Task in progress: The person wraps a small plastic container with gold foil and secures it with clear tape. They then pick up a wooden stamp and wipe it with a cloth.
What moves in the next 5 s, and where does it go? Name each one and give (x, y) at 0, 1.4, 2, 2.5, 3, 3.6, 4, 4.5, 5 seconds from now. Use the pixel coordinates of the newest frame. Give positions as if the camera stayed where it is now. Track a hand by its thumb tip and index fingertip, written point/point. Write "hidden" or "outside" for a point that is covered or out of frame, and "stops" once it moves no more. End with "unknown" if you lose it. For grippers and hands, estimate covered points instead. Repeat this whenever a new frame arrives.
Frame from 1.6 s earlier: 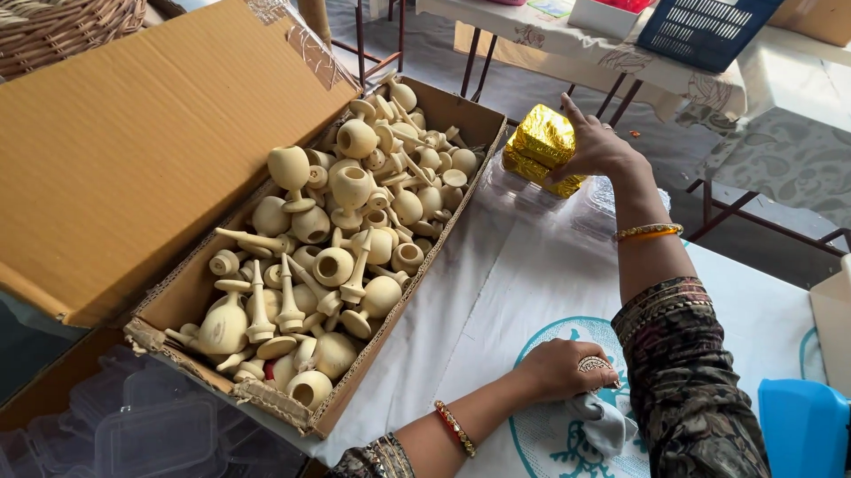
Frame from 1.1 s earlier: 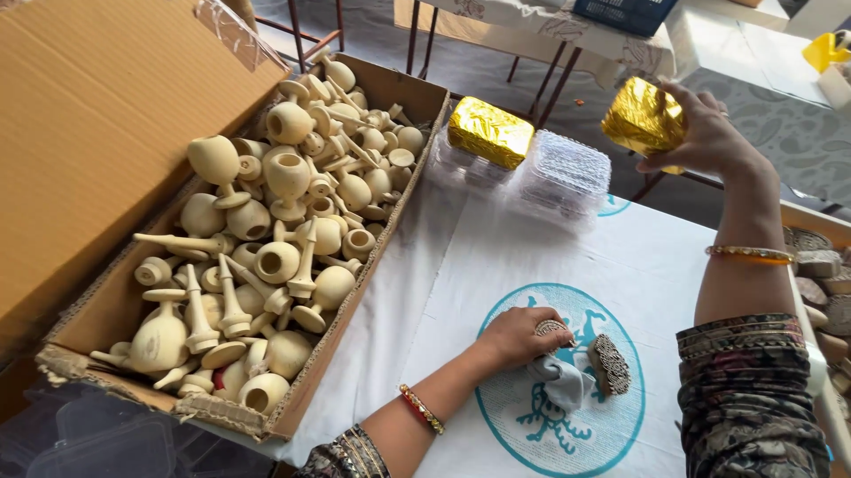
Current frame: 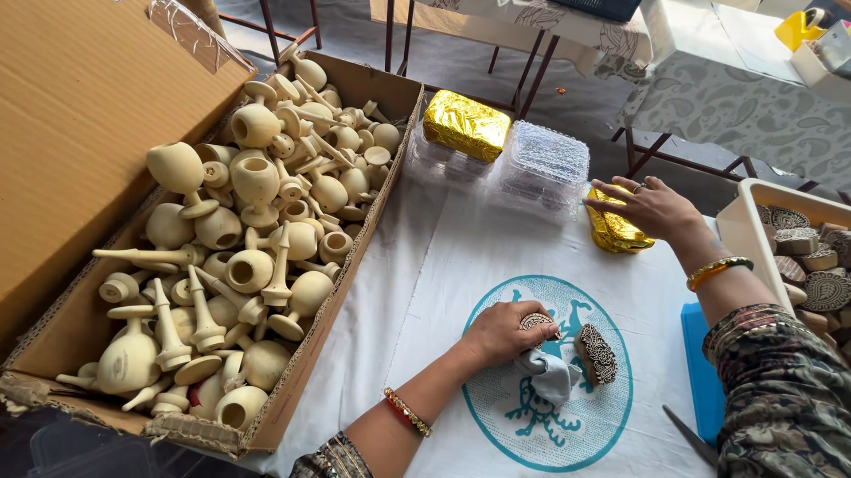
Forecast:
gold foil-wrapped container: (465, 125) (459, 120) (552, 160) (653, 213) (649, 211) (624, 202) (622, 200) (622, 200) (618, 191)
right hand: (633, 216)/(584, 200) (466, 142)/(469, 67) (563, 184)/(544, 95) (633, 193)/(662, 163) (662, 216)/(618, 193) (644, 233)/(615, 174) (609, 193)/(634, 156) (594, 198)/(613, 154) (633, 214)/(617, 147)

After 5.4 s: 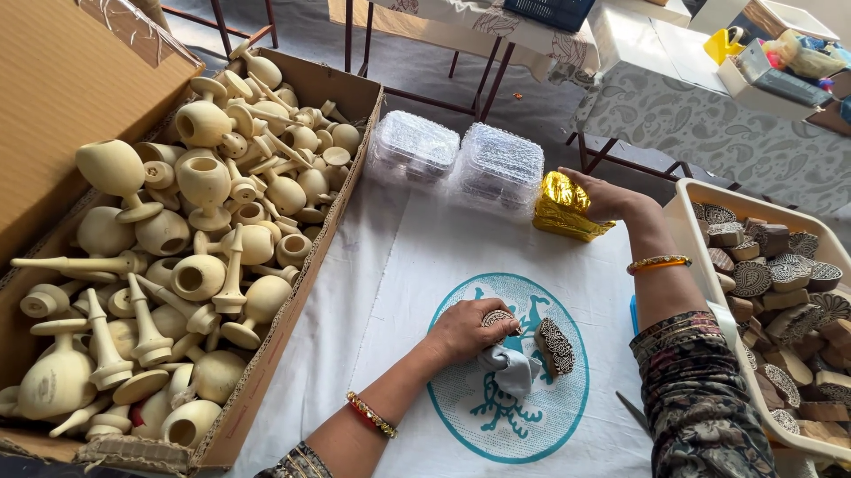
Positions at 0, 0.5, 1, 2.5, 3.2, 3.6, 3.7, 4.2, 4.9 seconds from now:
gold foil-wrapped container: (569, 197) (565, 197) (569, 196) (604, 200) stops
small paisley wooden stamp: (499, 320) (496, 318) (499, 319) (483, 291) (492, 278) (516, 305) (522, 303) (554, 312) (528, 298)
light grey cloth: (512, 370) (512, 370) (512, 370) (540, 348) (502, 363) (577, 362) (587, 355) (596, 338) (578, 332)
left hand: (518, 324)/(509, 324) (518, 320)/(509, 322) (519, 319)/(510, 321) (494, 288)/(496, 276) (495, 258)/(496, 259) (521, 292)/(539, 289) (526, 296)/(543, 297) (548, 302)/(565, 301) (544, 302)/(537, 290)
right hand: (599, 215)/(557, 166) (578, 231)/(553, 176) (572, 225)/(581, 161) (556, 345)/(538, 309) (501, 393)/(482, 371) (548, 341)/(554, 327) (552, 342)/(557, 328) (562, 326)/(568, 310) (552, 335)/(562, 296)

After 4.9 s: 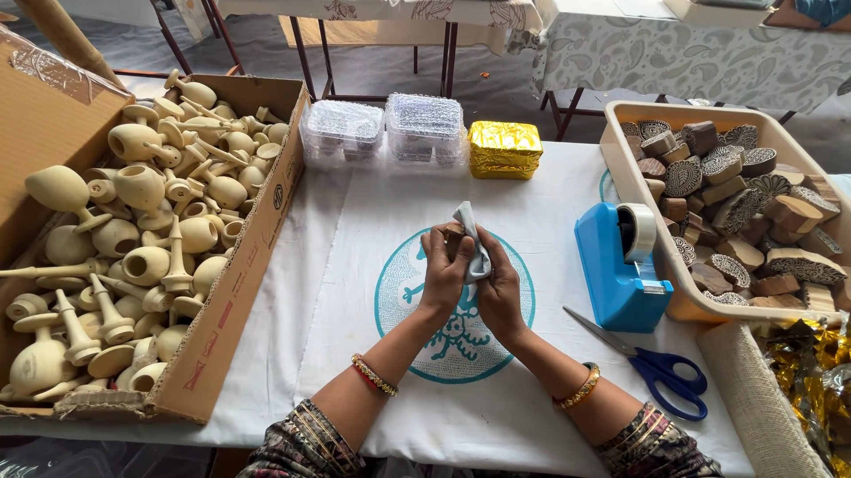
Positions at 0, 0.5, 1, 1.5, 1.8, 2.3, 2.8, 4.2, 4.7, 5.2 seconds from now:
small paisley wooden stamp: (453, 238) (443, 235) (459, 245) (473, 238) (453, 239) (456, 254) (476, 227) (438, 250) stops
oblong carved wooden stamp: (494, 278) (494, 278) (494, 278) (494, 278) (494, 278) (494, 278) (494, 278) (484, 269) (449, 228) (504, 267)
light grey cloth: (473, 246) (463, 250) (480, 249) (498, 235) (470, 245) (463, 249) (495, 226) (498, 232) (462, 251) (530, 223)
left hand: (465, 238)/(461, 230) (442, 229)/(454, 219) (466, 241)/(469, 229) (473, 247)/(462, 205) (459, 241)/(459, 217) (483, 263)/(469, 218) (469, 240)/(457, 201) (487, 255)/(495, 241) (452, 234)/(454, 217) (495, 260)/(506, 241)
right hand: (478, 265)/(477, 228) (473, 271)/(468, 231) (485, 261)/(475, 241) (497, 251)/(491, 233) (478, 263)/(471, 233) (487, 255)/(479, 237) (498, 250)/(490, 217) (495, 244)/(498, 213) (469, 268)/(461, 235) (528, 228)/(523, 204)

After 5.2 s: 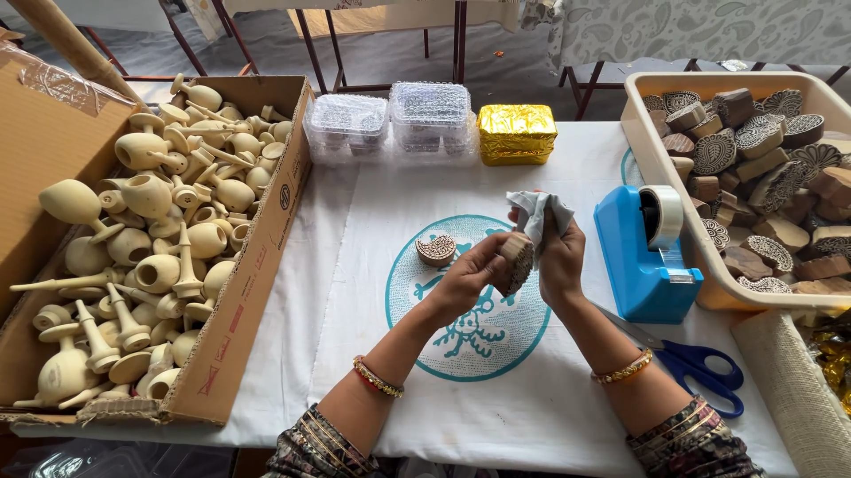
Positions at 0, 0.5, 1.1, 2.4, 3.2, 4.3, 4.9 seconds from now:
oblong carved wooden stamp: (513, 262) (492, 271) (483, 261) (465, 236) (480, 253) (459, 232) (467, 233)
light grey cloth: (539, 214) (509, 230) (501, 238) (484, 261) (508, 245) (491, 247) (506, 242)
left hand: (502, 255)/(515, 234) (488, 247)/(501, 240) (476, 241)/(494, 232) (473, 234)/(467, 223) (480, 242)/(489, 235) (466, 232)/(470, 222) (476, 240)/(465, 222)
right hand: (538, 218)/(532, 193) (510, 233)/(503, 208) (501, 249)/(499, 215) (480, 268)/(472, 280) (498, 241)/(500, 208) (486, 258)/(480, 231) (497, 250)/(490, 233)

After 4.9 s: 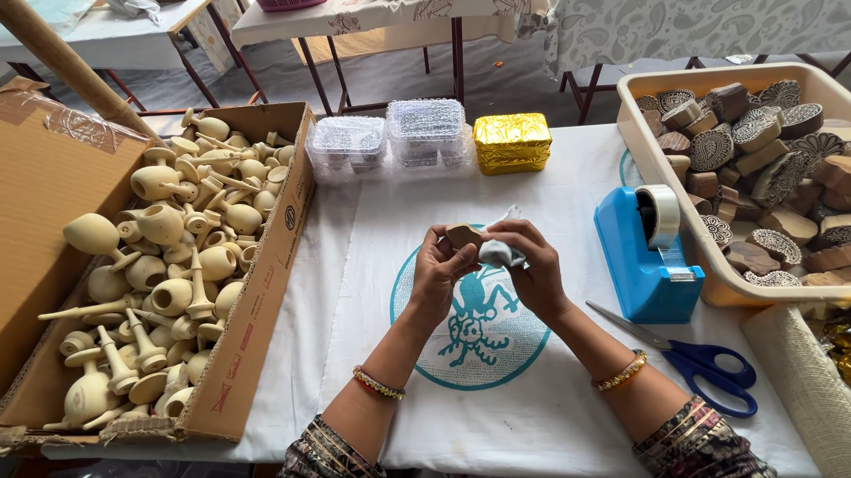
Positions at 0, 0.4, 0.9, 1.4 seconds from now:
oblong carved wooden stamp: (464, 240) (488, 255) (470, 244) (487, 246)
light grey cloth: (500, 247) (518, 237) (487, 239) (504, 230)
left hand: (471, 246)/(461, 230) (492, 264)/(489, 245) (462, 241)/(458, 234) (479, 252)/(466, 247)
right hand: (492, 255)/(483, 239) (511, 234)/(506, 225) (492, 253)/(490, 226) (509, 238)/(511, 219)

